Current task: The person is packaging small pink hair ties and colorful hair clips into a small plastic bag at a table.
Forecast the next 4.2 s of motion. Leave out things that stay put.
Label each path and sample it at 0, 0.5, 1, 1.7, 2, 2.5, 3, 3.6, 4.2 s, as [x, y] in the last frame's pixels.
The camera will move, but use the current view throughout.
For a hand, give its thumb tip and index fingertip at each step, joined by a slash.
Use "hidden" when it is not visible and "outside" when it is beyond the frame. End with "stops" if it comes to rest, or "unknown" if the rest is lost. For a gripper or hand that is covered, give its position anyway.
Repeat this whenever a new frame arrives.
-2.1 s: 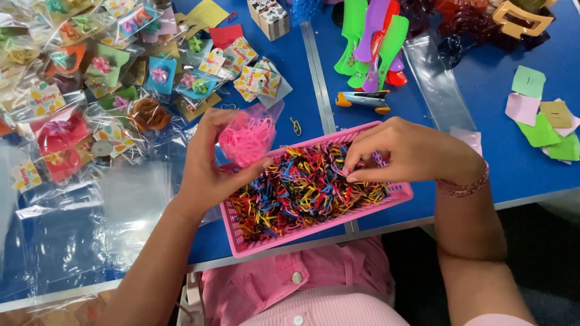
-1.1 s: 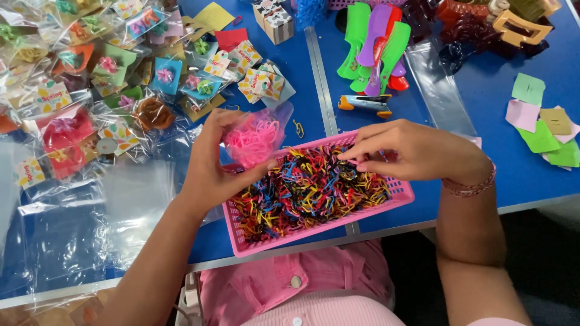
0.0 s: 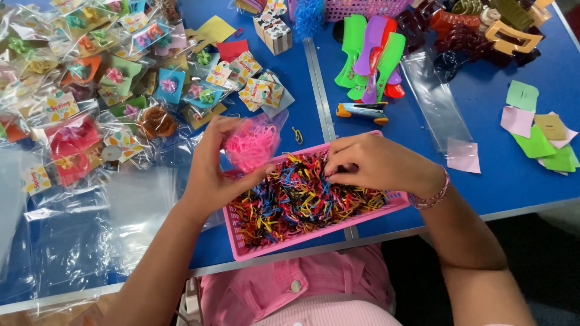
small clear plastic bag of pink hair ties: [253, 144] [254, 144] [257, 146] [258, 146] [268, 153] [269, 159] [262, 153] stops
pinch of small pink hair ties: [346, 173] [344, 171] [346, 164] [337, 168] [337, 146] [293, 153] hidden hidden hidden
left hand: [271, 165]/[248, 124] [271, 167]/[248, 125] [273, 172]/[251, 128] [271, 172]/[250, 125] [277, 180]/[264, 135] [279, 185]/[267, 139] [276, 181]/[260, 142] [276, 178]/[255, 135] [275, 176]/[255, 134]
right hand: [329, 176]/[332, 180] [346, 169]/[344, 174] [352, 173]/[344, 167] [341, 167]/[331, 173] [337, 148]/[339, 139] [297, 153]/[292, 145] [308, 144]/[299, 135] [311, 191]/[307, 174] [335, 190]/[327, 187]

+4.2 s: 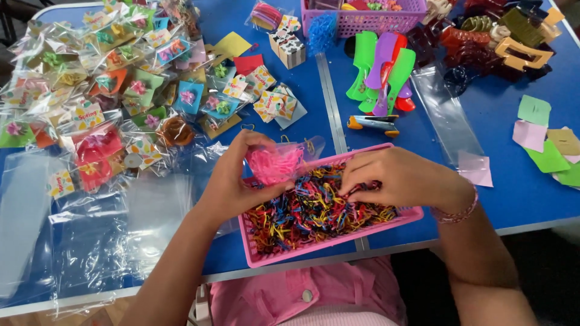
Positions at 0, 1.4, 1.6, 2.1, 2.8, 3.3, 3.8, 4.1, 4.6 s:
small clear plastic bag of pink hair ties: [278, 161] [266, 150] [266, 149] [246, 138] [251, 141] [256, 143] [262, 150] stops
pinch of small pink hair ties: hidden hidden hidden hidden hidden [350, 179] [335, 179] [342, 174] [351, 166]
left hand: [289, 186]/[272, 144] [281, 170]/[255, 136] [281, 169]/[256, 135] [267, 154]/[231, 124] [273, 161]/[239, 128] [275, 163]/[240, 127] [281, 169]/[248, 134] stops
right hand: [348, 201]/[340, 197] [322, 223]/[303, 214] [361, 207]/[339, 208] [278, 230]/[246, 214] [371, 202]/[350, 200] [366, 179]/[354, 178] [342, 184]/[342, 187] [352, 169]/[348, 179] [353, 164]/[351, 172]

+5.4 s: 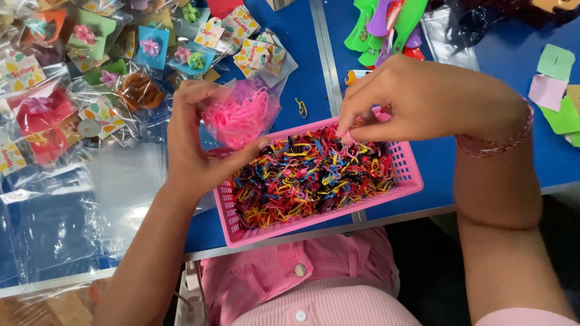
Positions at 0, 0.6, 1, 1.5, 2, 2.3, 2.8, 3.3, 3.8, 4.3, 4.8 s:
small clear plastic bag of pink hair ties: [242, 114] [240, 112] [241, 114] [242, 115] [268, 142] [268, 142] [264, 144] [255, 127] [226, 113] [241, 114] [241, 115]
pinch of small pink hair ties: [347, 139] [344, 138] [326, 152] [334, 153] [335, 134] [301, 125] [283, 141] hidden hidden hidden hidden
left hand: [267, 143]/[222, 93] [266, 141]/[221, 93] [265, 143]/[222, 95] [266, 143]/[228, 96] [277, 167]/[258, 113] [280, 174]/[264, 118] [279, 176]/[266, 118] [271, 161]/[249, 105] [251, 138]/[211, 87] [260, 141]/[227, 94] [260, 142]/[228, 91]
right hand: [348, 137]/[347, 147] [347, 139]/[335, 141] [329, 153]/[317, 159] [335, 155]/[328, 163] [342, 139]/[332, 129] [302, 131]/[303, 115] [303, 138]/[278, 137] [334, 134]/[331, 141] [303, 169]/[290, 169] [327, 163]/[293, 163] [319, 204]/[280, 177]

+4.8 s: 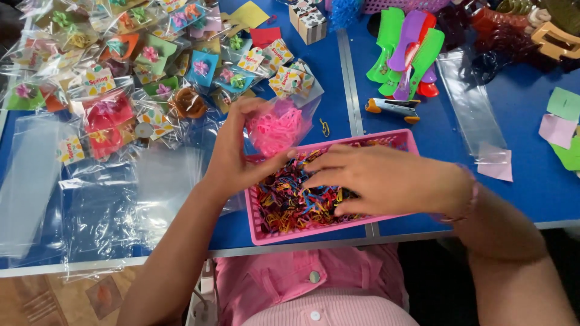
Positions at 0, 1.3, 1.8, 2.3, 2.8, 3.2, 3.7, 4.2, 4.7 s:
right hand: [338, 213]/[303, 186] [338, 177]/[319, 170] [350, 179]/[334, 178] [377, 152]/[378, 177] [377, 168]/[365, 172] [370, 168]/[366, 182] [351, 171]/[347, 176] [340, 193]/[338, 200] [349, 186]/[350, 187]

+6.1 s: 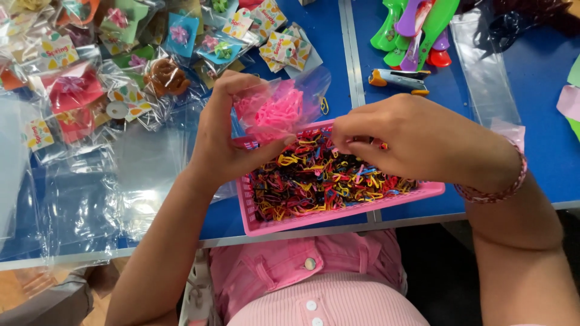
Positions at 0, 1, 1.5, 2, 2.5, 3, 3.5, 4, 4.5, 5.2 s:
small clear plastic bag of pink hair ties: [278, 108] [276, 111] [282, 119] [292, 135] [282, 121] [289, 121] [286, 119] stops
pinch of small pink hair ties: [336, 150] [318, 168] [343, 148] [342, 122] hidden hidden hidden hidden hidden hidden
left hand: [292, 139]/[259, 89] [292, 139]/[264, 87] [296, 149]/[270, 93] [302, 161]/[287, 109] [295, 155]/[272, 98] [298, 153]/[276, 99] stops
right hand: [346, 147]/[351, 155] [319, 173]/[320, 169] [358, 159]/[342, 156] [351, 141]/[345, 134] [404, 135]/[395, 124] [359, 155]/[346, 153] [372, 155]/[349, 151] [372, 152]/[406, 159] [388, 146]/[387, 157] [372, 154]/[354, 145]

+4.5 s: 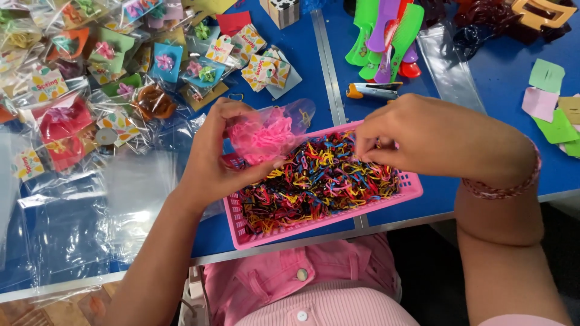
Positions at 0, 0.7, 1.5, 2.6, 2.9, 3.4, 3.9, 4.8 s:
right hand: [365, 155]/[366, 165] [350, 163]/[333, 155] [346, 183]/[355, 188] [362, 165]/[356, 181] [367, 169]/[351, 176] [338, 185]/[341, 181] [358, 159]/[361, 163] [359, 155]/[358, 163]

